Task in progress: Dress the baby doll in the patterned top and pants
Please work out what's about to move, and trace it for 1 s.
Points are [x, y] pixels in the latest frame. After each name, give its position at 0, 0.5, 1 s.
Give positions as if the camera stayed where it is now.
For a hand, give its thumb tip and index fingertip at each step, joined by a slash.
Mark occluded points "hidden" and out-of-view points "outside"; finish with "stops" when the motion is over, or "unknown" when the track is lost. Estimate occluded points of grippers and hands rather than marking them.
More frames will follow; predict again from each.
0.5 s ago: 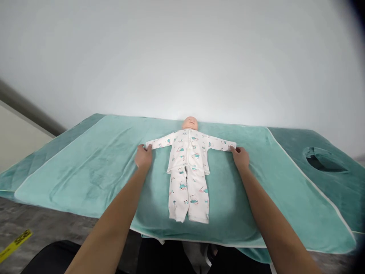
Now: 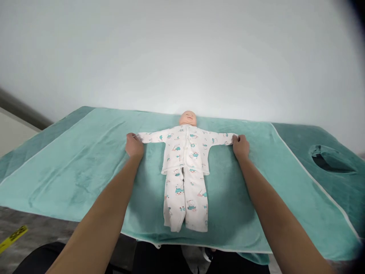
right hand: [235, 136]/[235, 140] [203, 174]/[207, 174] [205, 194]/[204, 188]

